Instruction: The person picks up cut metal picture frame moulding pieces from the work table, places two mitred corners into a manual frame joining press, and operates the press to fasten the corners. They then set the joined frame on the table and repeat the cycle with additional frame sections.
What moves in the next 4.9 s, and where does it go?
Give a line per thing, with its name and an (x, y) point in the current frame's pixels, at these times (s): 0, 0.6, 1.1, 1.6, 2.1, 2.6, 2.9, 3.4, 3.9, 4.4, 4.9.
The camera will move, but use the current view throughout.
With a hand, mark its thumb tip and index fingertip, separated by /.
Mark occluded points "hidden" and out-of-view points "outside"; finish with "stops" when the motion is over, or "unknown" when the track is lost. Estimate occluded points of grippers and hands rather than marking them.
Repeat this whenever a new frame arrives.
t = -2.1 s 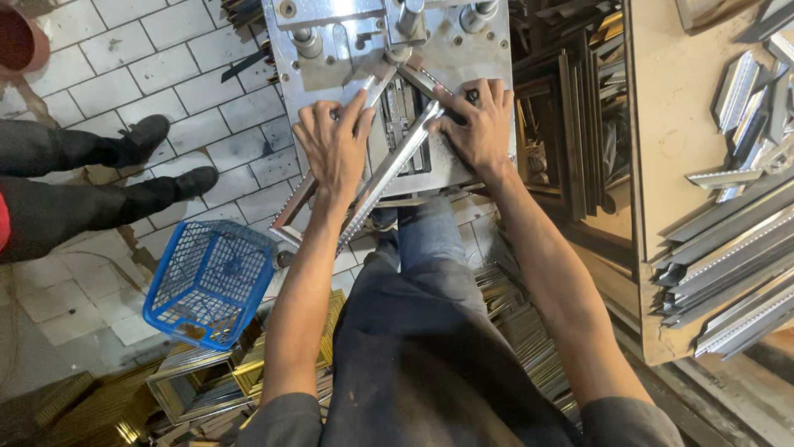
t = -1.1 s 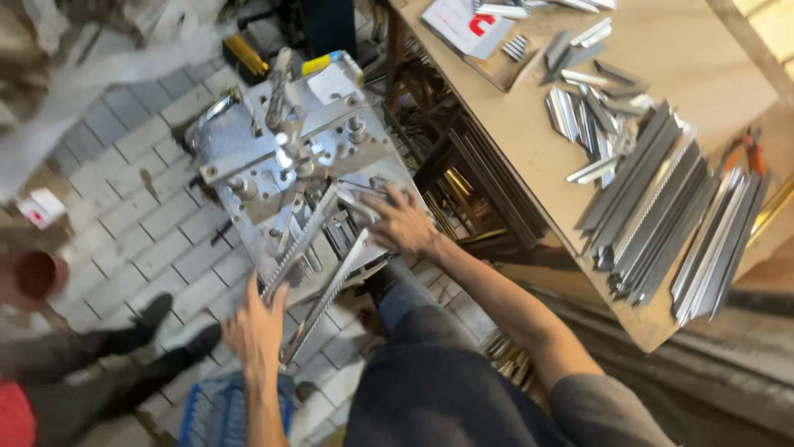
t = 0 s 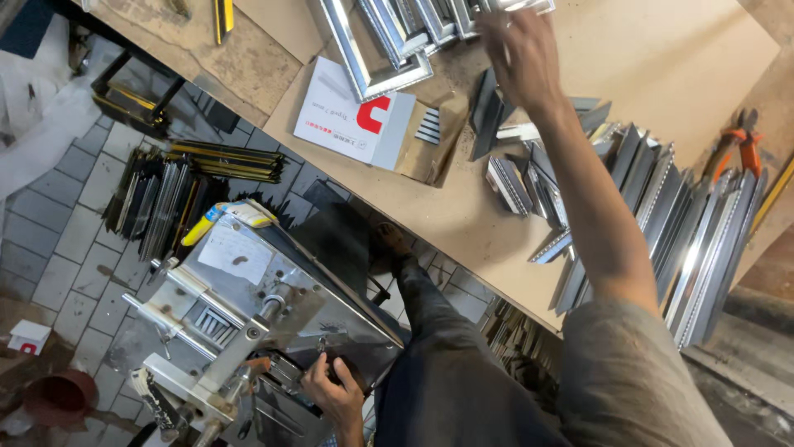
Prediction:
rectangular silver picture frame: (529, 58) (550, 3) (550, 3) hidden hidden hidden hidden hidden hidden hidden hidden
short silver moulding piece: hidden (515, 167) (340, 323) (358, 375) (346, 445) (357, 415) (296, 427) (252, 356) (258, 352) (262, 349) (282, 377)
long silver moulding strip: hidden hidden hidden (720, 271) (702, 285) (706, 245) (469, 361) (319, 369) (327, 367) (324, 370) (349, 383)
left hand: (339, 359)/(324, 355) (335, 345)/(311, 349) (356, 325)/(348, 317) (363, 376)/(356, 363) (352, 443)/(341, 430) (366, 415)/(349, 405) (306, 419)/(298, 412) (268, 366)/(253, 368) (271, 362)/(256, 368) (274, 361)/(262, 365) (276, 380)/(266, 383)

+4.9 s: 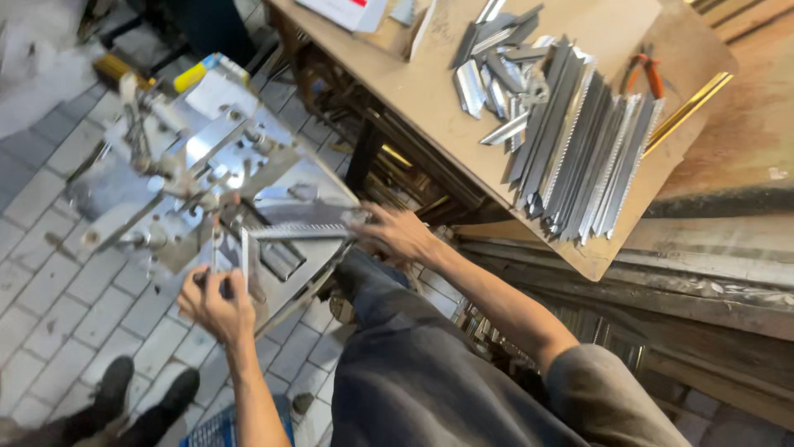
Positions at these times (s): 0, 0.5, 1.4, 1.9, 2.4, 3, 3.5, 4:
long silver moulding strip: (316, 231) (519, 32) (474, 88) stops
short silver moulding piece: hidden hidden (372, 257) (315, 311) (234, 246) (233, 230) (224, 233) (227, 232)
long silver moulding strip: hidden hidden hidden (599, 190) (360, 204) (321, 204) stops
left hand: (238, 270)/(227, 274) (221, 287)/(195, 290) (370, 258)/(365, 248) (318, 322)/(303, 315) (245, 267)/(233, 256) (249, 246)/(223, 242) (244, 241)/(203, 236) (242, 240)/(214, 237)
right hand: (372, 233)/(343, 221) (510, 72)/(505, 47) (483, 204)/(487, 185) (595, 165)/(596, 153) (372, 216)/(352, 205) (290, 213)/(277, 200) stops

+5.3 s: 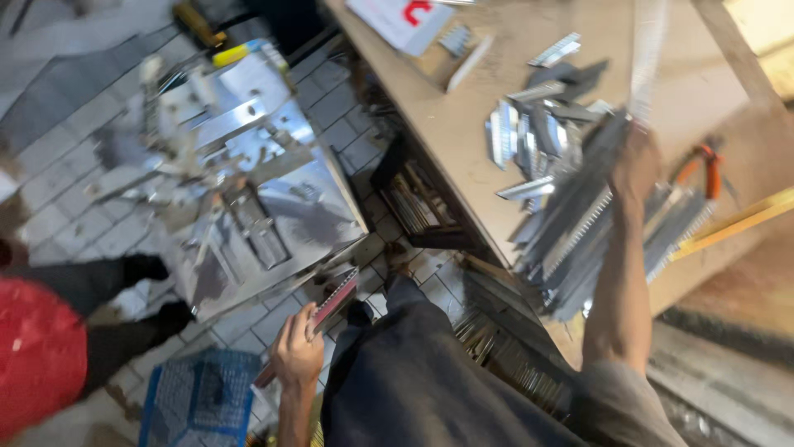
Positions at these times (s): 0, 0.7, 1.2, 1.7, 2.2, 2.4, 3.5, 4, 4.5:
short silver moulding piece: (645, 12) (285, 111) (299, 192) (285, 191) (271, 191) (275, 192) (325, 203) (285, 362) (219, 392)
long silver moulding strip: (641, 93) (277, 236) (290, 291) (270, 285) (248, 278) (252, 282) (257, 290) (154, 375) (206, 310)
short silver moulding piece: (264, 391) (203, 400) (202, 397) (200, 351) (200, 355) (199, 356) (182, 321) (47, 335) (285, 220)
long silver moulding strip: (308, 325) (284, 329) (222, 287) (222, 262) (221, 266) (221, 266) (238, 242) (182, 322) (284, 307)
left hand: (313, 317)/(313, 301) (283, 323)/(271, 327) (244, 307)/(221, 295) (243, 240)/(229, 225) (244, 231)/(229, 217) (244, 232)/(232, 221) (212, 347)/(222, 334) (55, 358)/(86, 333) (263, 236)/(245, 221)
right hand: (632, 121)/(628, 128) (315, 250)/(324, 208) (296, 231)/(301, 195) (315, 224)/(299, 206) (290, 218)/(294, 191) (293, 216)/(301, 195) (299, 233)/(303, 210) (288, 233)/(297, 199) (295, 231)/(293, 198)

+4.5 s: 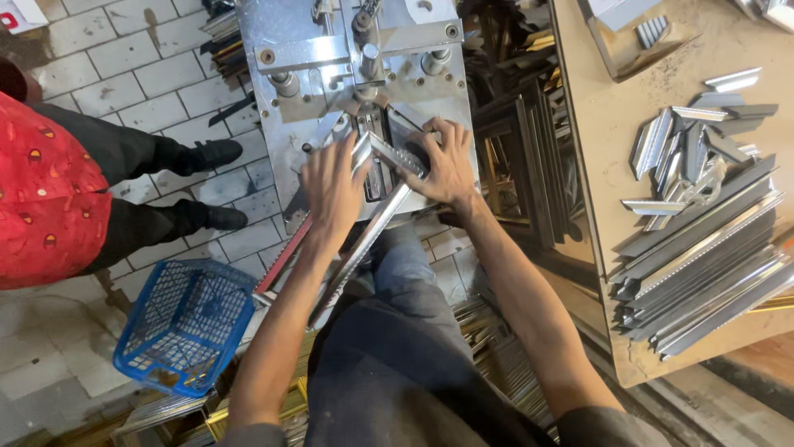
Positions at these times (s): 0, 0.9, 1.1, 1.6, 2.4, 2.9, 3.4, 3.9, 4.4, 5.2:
short silver moulding piece: (283, 310) (285, 267) (283, 265) (279, 259) (701, 167) hidden hidden hidden hidden hidden
long silver moulding strip: (310, 223) (313, 193) (306, 189) (302, 179) (748, 60) hidden hidden hidden hidden hidden
short silver moulding piece: (397, 156) (396, 126) (397, 119) (387, 107) (663, 26) hidden hidden hidden hidden hidden
long silver moulding strip: (366, 246) (365, 212) (364, 196) (354, 203) (634, 133) hidden hidden hidden hidden hidden
short silver moulding piece: hidden hidden hidden hidden hidden hidden (719, 142) (587, 169) (391, 181) (355, 160)
long silver moulding strip: hidden hidden hidden hidden hidden hidden hidden hidden (686, 288) (467, 197)
left hand: (369, 166)/(356, 143) (347, 155)/(340, 139) (346, 151)/(339, 135) (335, 162)/(299, 126) (379, 179)/(355, 168) (378, 191)/(360, 183) (368, 183)/(351, 177) (467, 176)/(455, 156) (402, 188)/(394, 178) (346, 183)/(347, 165)
right hand: (401, 171)/(413, 137) (408, 159)/(427, 133) (406, 151)/(421, 123) (397, 148)/(414, 97) (655, 152)/(682, 147) (738, 4)/outside (712, 154)/(717, 128) (583, 179)/(590, 164) (679, 244)/(733, 255) (444, 196)/(441, 173)

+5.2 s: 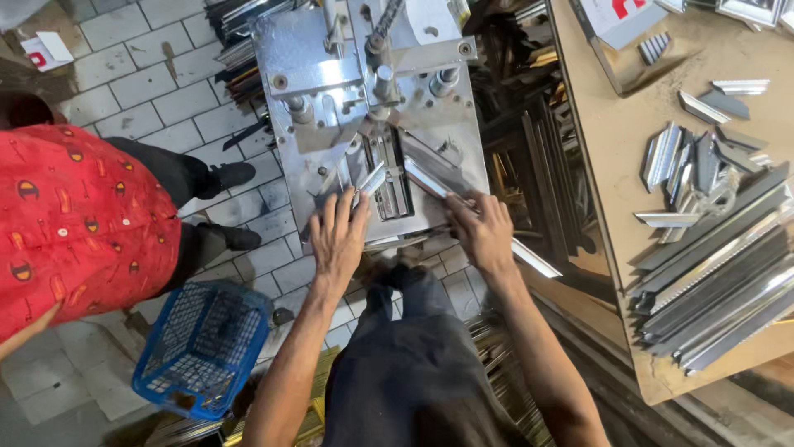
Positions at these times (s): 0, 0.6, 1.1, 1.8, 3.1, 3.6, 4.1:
short silver moulding piece: (370, 185) (369, 156) (377, 159) (374, 153) (373, 152) (372, 152) (365, 147)
long silver moulding strip: (481, 219) (461, 183) (465, 185) (460, 181) (460, 179) (460, 178) (459, 172)
left hand: (361, 208)/(362, 191) (371, 173)/(362, 163) (376, 176)/(370, 168) (375, 172)/(367, 162) (375, 169)/(366, 160) (375, 171)/(365, 162) (374, 163)/(362, 153)
right hand: (458, 218)/(455, 196) (426, 169)/(422, 152) (432, 173)/(427, 155) (429, 166)/(425, 149) (429, 165)/(425, 148) (428, 165)/(424, 149) (422, 154)/(422, 140)

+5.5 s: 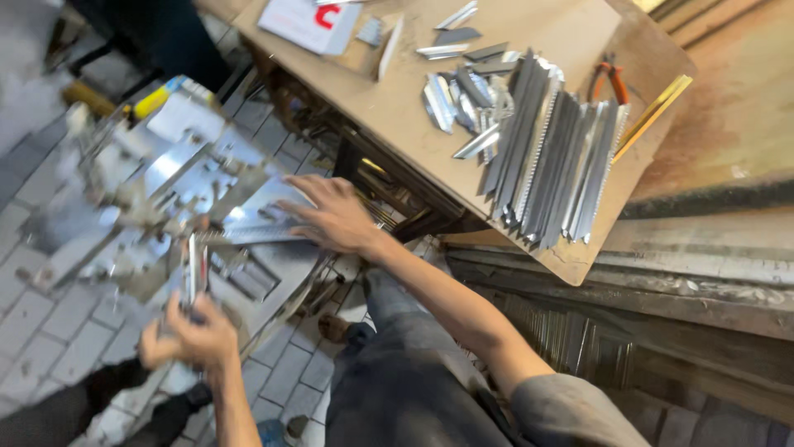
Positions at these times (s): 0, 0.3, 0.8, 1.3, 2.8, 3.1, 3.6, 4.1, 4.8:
short silver moulding piece: (195, 267) (214, 256) (188, 281) (156, 312) stops
short silver moulding piece: hidden (439, 61) (417, 75) (315, 222) (203, 267) (200, 257) (205, 254) (199, 251) (207, 252)
long silver moulding strip: hidden (592, 166) (589, 182) hidden (322, 228) (325, 229) (296, 223) (296, 216) (306, 220)
left hand: (204, 299)/(183, 302) (307, 250)/(307, 246) (432, 67)/(428, 57) (308, 240)/(305, 244) (214, 291)/(205, 282) (215, 265)/(205, 261) (219, 270)/(204, 265) (210, 261)/(192, 262) (215, 262)/(198, 261)
right hand: (297, 233)/(285, 203) (539, 154)/(572, 141) (577, 154)/(585, 157) (354, 201)/(346, 195) (316, 245)/(287, 239) (323, 247)/(295, 241) (272, 232)/(260, 221) (260, 225)/(250, 216) (263, 224)/(252, 215)

